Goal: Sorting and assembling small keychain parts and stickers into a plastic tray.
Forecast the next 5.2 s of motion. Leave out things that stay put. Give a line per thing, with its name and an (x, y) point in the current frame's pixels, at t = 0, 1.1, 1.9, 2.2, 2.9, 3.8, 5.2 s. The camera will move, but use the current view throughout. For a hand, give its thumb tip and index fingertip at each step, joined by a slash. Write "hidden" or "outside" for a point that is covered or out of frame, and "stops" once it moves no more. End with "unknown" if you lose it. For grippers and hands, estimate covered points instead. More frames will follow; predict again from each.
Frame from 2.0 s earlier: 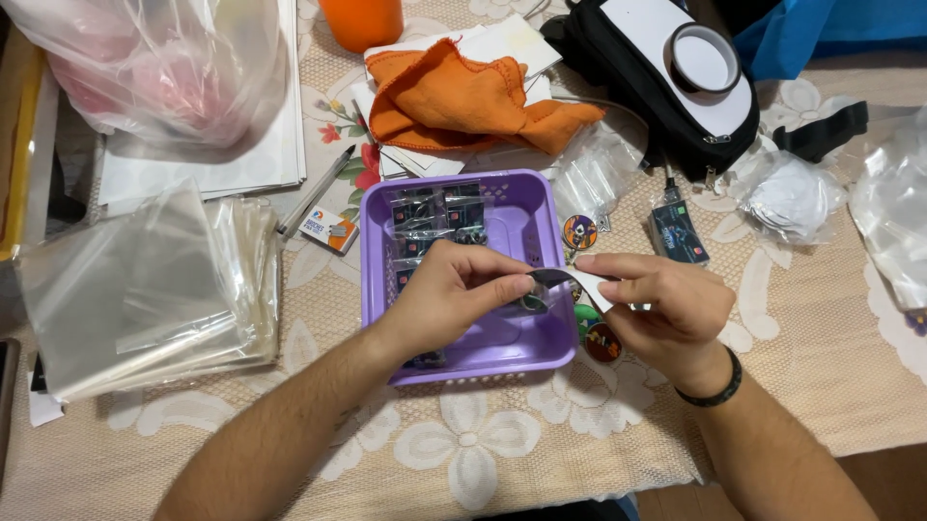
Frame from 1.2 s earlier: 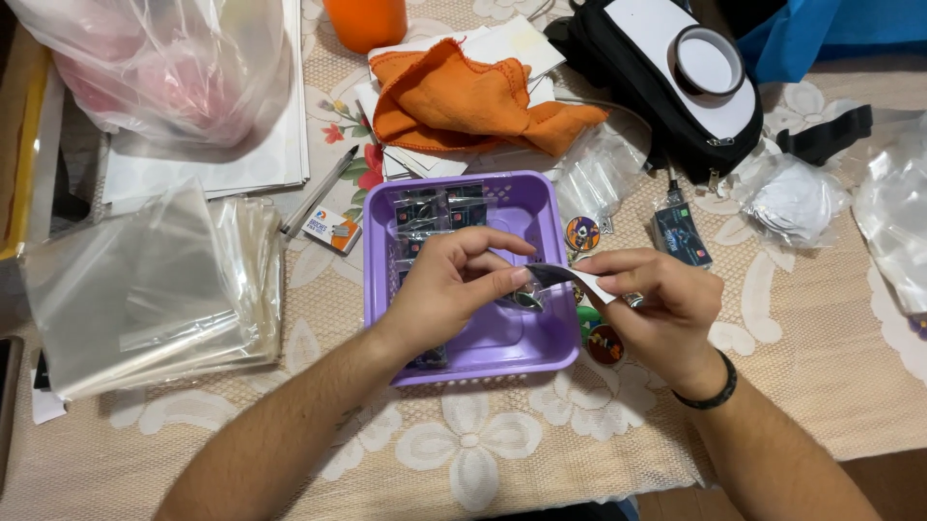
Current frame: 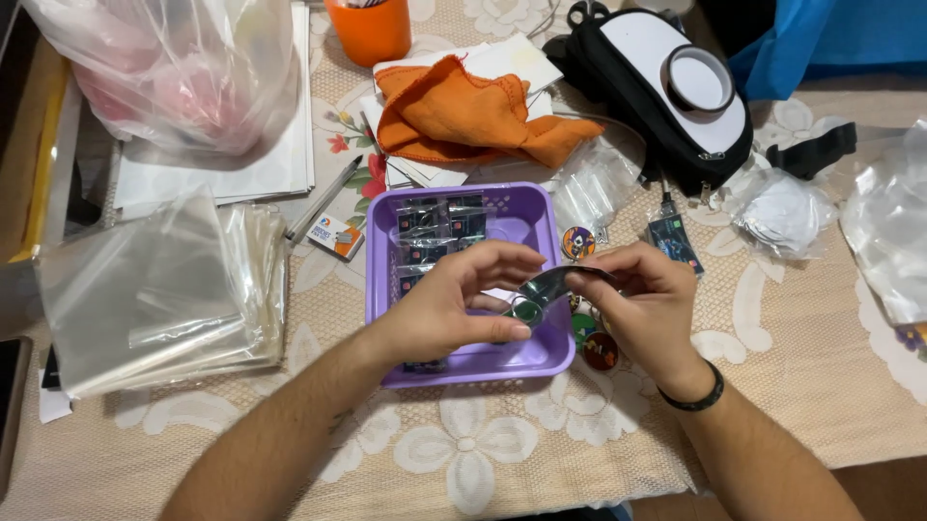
bagged green keychain with dark backing card: (545, 292) (502, 348) (516, 247) (507, 250) (497, 265) (480, 266) (504, 278)
left hand: (532, 336)/(540, 254) (487, 331)/(486, 307) (496, 288)/(483, 221) (486, 278)/(483, 243) (482, 282)/(480, 247) (470, 286)/(471, 252) (496, 252)/(501, 216)
right hand: (571, 277)/(586, 269) (566, 404)/(544, 383) (560, 212)/(560, 217) (524, 247)/(537, 229) (534, 262)/(535, 258) (557, 245)/(577, 199) (529, 254)/(529, 240)

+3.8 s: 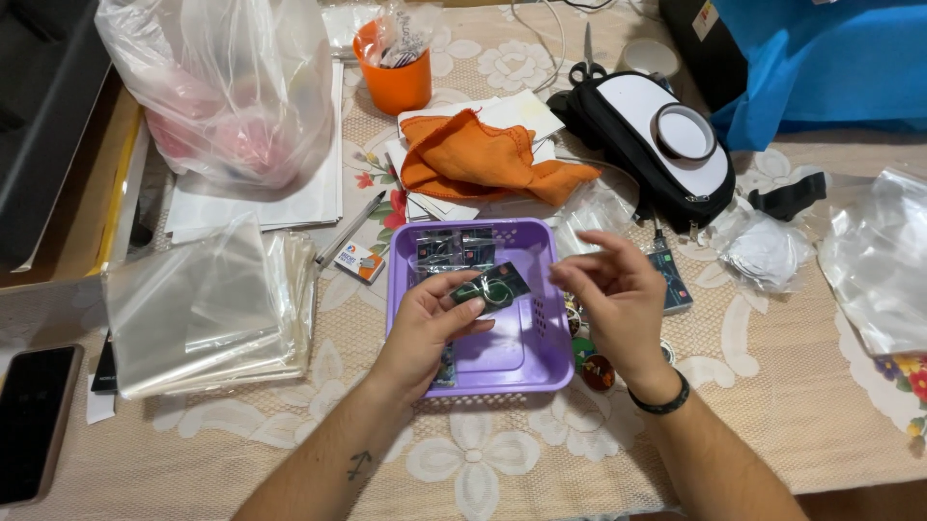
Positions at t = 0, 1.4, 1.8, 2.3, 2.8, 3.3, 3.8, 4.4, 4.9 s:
bagged green keychain with dark backing card: (490, 288) (512, 296) (506, 310) (522, 293) (484, 284) (474, 288) (478, 298) stops
left hand: (481, 305)/(482, 276) (504, 275)/(509, 244) (502, 286)/(507, 277) (426, 262)/(429, 250) (382, 293)/(387, 285) (387, 300)/(393, 293) (364, 303)/(371, 269) (357, 301)/(383, 267) (359, 302)/(394, 262)
right hand: (557, 270)/(575, 231) (533, 278)/(533, 265) (524, 290)/(525, 267) (544, 273)/(540, 267) (500, 260)/(500, 254) (487, 268)/(487, 259) (497, 256)/(518, 254) (505, 252)/(503, 252) (523, 241)/(508, 247)

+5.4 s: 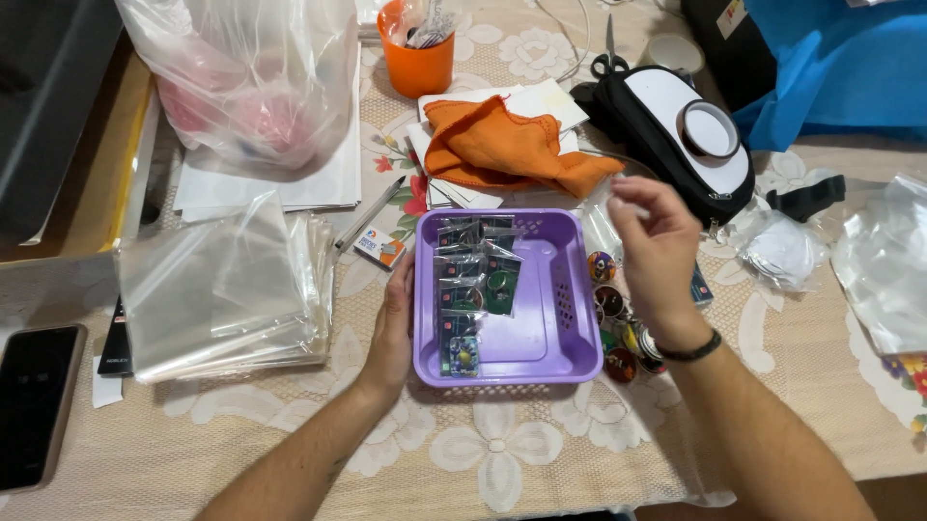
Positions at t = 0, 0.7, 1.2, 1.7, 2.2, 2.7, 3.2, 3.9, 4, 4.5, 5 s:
small clear plastic bag: (603, 205) (624, 206) (613, 269) (583, 261) (578, 248) (588, 256) (599, 265) (618, 268) (613, 272) (606, 266) (615, 252)
round orange and purple keychain: (600, 266) (600, 266) (600, 266) (600, 266) (600, 266) (601, 263) (623, 250) (660, 289) stops
left hand: (393, 276)/(423, 242) (568, 263)/(565, 204) (614, 288)/(612, 251) (584, 249)/(579, 233) (563, 220)/(575, 206) (574, 232)/(589, 220) (588, 248)/(593, 241) (601, 269)/(595, 263) (599, 274)/(594, 270) (592, 281)/(607, 252) (586, 276)/(596, 259)
right hand: (606, 196)/(609, 185) (656, 201)/(626, 202) (633, 252)/(589, 276) (587, 277)/(587, 243) (626, 250)/(627, 235) (602, 281)/(605, 275) (619, 231)/(629, 228) (637, 254)/(628, 233) (596, 287)/(607, 249) (614, 261)/(611, 260) (641, 246)/(638, 244)

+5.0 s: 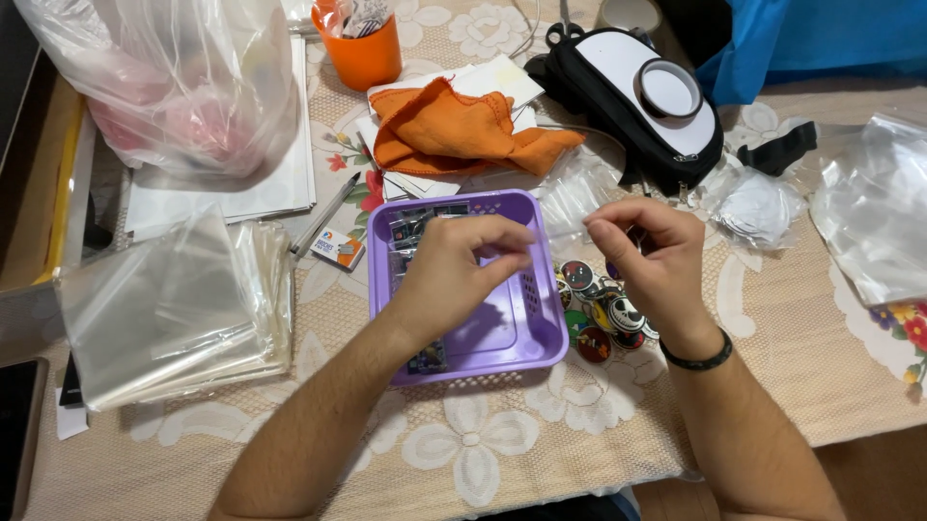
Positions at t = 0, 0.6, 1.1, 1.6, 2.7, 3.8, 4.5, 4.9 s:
small clear plastic bag: (559, 232) (548, 251) (545, 256) (549, 245) (528, 255) (538, 242) (547, 229) (563, 249)
round orange and purple keychain: (618, 263) (597, 263) (590, 268) (598, 257) (592, 291) (544, 243) (547, 233) (550, 262)
left hand: (532, 260)/(539, 241) (538, 253)/(548, 247) (549, 259)/(547, 253) (540, 243)/(551, 232) (524, 264)/(519, 251) (518, 243)/(512, 224) (514, 231)/(536, 207) (521, 244)/(527, 235)
right hand: (586, 223)/(584, 221) (542, 249)/(547, 238) (532, 259)/(539, 268) (550, 248)/(549, 247) (624, 308)/(641, 288) (572, 302)/(579, 187) (590, 226)/(612, 206) (604, 221)/(624, 222)

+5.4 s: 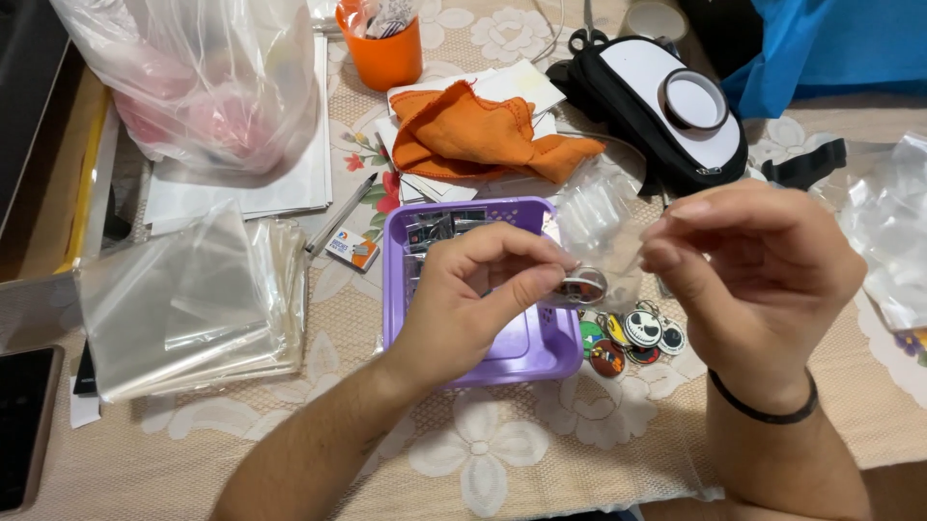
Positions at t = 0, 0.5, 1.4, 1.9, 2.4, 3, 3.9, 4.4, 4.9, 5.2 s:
small clear plastic bag: (597, 272) (574, 285) (515, 314) (493, 323) (480, 314) (465, 304) hidden hidden (477, 312) (475, 306)
round orange and purple keychain: (577, 288) (566, 297) (514, 321) (489, 328) (479, 319) (465, 306) hidden hidden hidden hidden
clear packet of dark printed cards: (682, 267) (682, 267) (682, 267) (666, 241) (484, 346) (459, 325) (390, 369) (431, 324) (508, 305) (506, 301)
single dark printed card with white back: hidden hidden hidden hidden hidden hidden hidden hidden (559, 302) (642, 312)
left hand: (557, 276)/(565, 262) (561, 271)/(576, 243) (526, 295)/(538, 294) (511, 304)/(522, 314) (540, 328)/(562, 282) (506, 350)/(517, 298) (509, 353)/(531, 326) (507, 345)/(530, 317) (508, 348)/(526, 311) (500, 332)/(518, 298)
right hand: (649, 242)/(691, 215) (590, 271)/(598, 260) (649, 235)/(654, 214) (663, 231)/(677, 229) (564, 295)/(577, 276) (592, 315)/(567, 310) (587, 334)/(544, 321) (569, 318)/(553, 312) (594, 301)/(593, 300) (655, 302)/(667, 284)

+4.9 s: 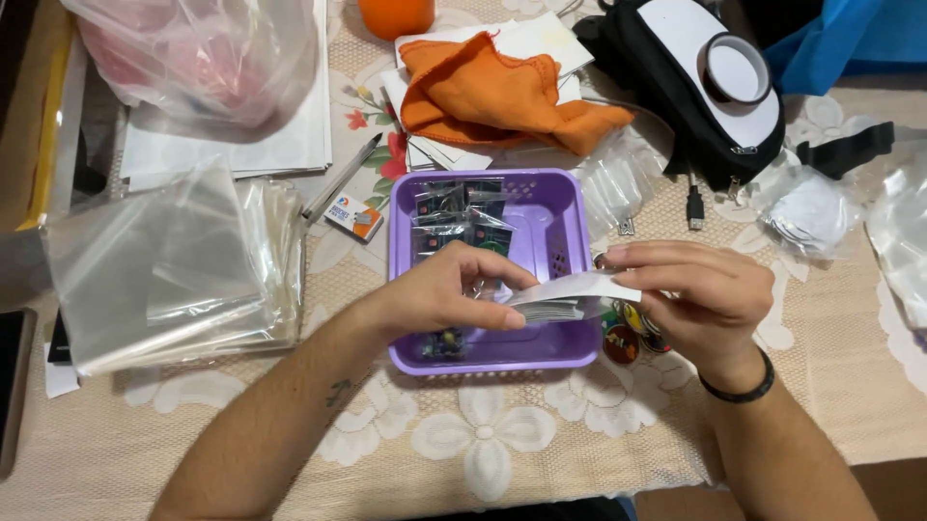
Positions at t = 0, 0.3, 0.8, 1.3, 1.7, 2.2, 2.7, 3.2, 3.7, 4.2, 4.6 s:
small clear plastic bag: (490, 292) (487, 285) (477, 287) (467, 290) (492, 281) (517, 267) (540, 270) (522, 263) stops
round orange and purple keychain: hidden hidden hidden (464, 294) (494, 285) (502, 268) (507, 275) (508, 271) stops
clear packet of dark printed cards: (558, 301) (545, 289) (557, 289) (688, 267) (681, 257) (681, 257) (681, 257) hidden hidden hidden hidden
single dark printed card with white back: (582, 287) (672, 301) (551, 308) (671, 249) (666, 210) (612, 276) (606, 272) (635, 224) (643, 240) (648, 207) (638, 222)
left hand: (523, 333)/(541, 293) (515, 316)/(533, 278) (524, 318)/(546, 283) (459, 280)/(495, 272) (510, 298)/(524, 214) (515, 276)/(509, 260) (524, 285)/(525, 263) (519, 281)/(524, 238) (520, 284)/(516, 235) stops
right hand: (624, 288)/(619, 286) (688, 291)/(701, 271) (565, 304)/(573, 299) (687, 243)/(711, 251) (690, 208)/(699, 200) (642, 298)/(651, 283) (624, 269)/(631, 273) (668, 216)/(682, 210) (644, 219)/(661, 178) (663, 191)/(649, 189) (618, 233)/(656, 185)

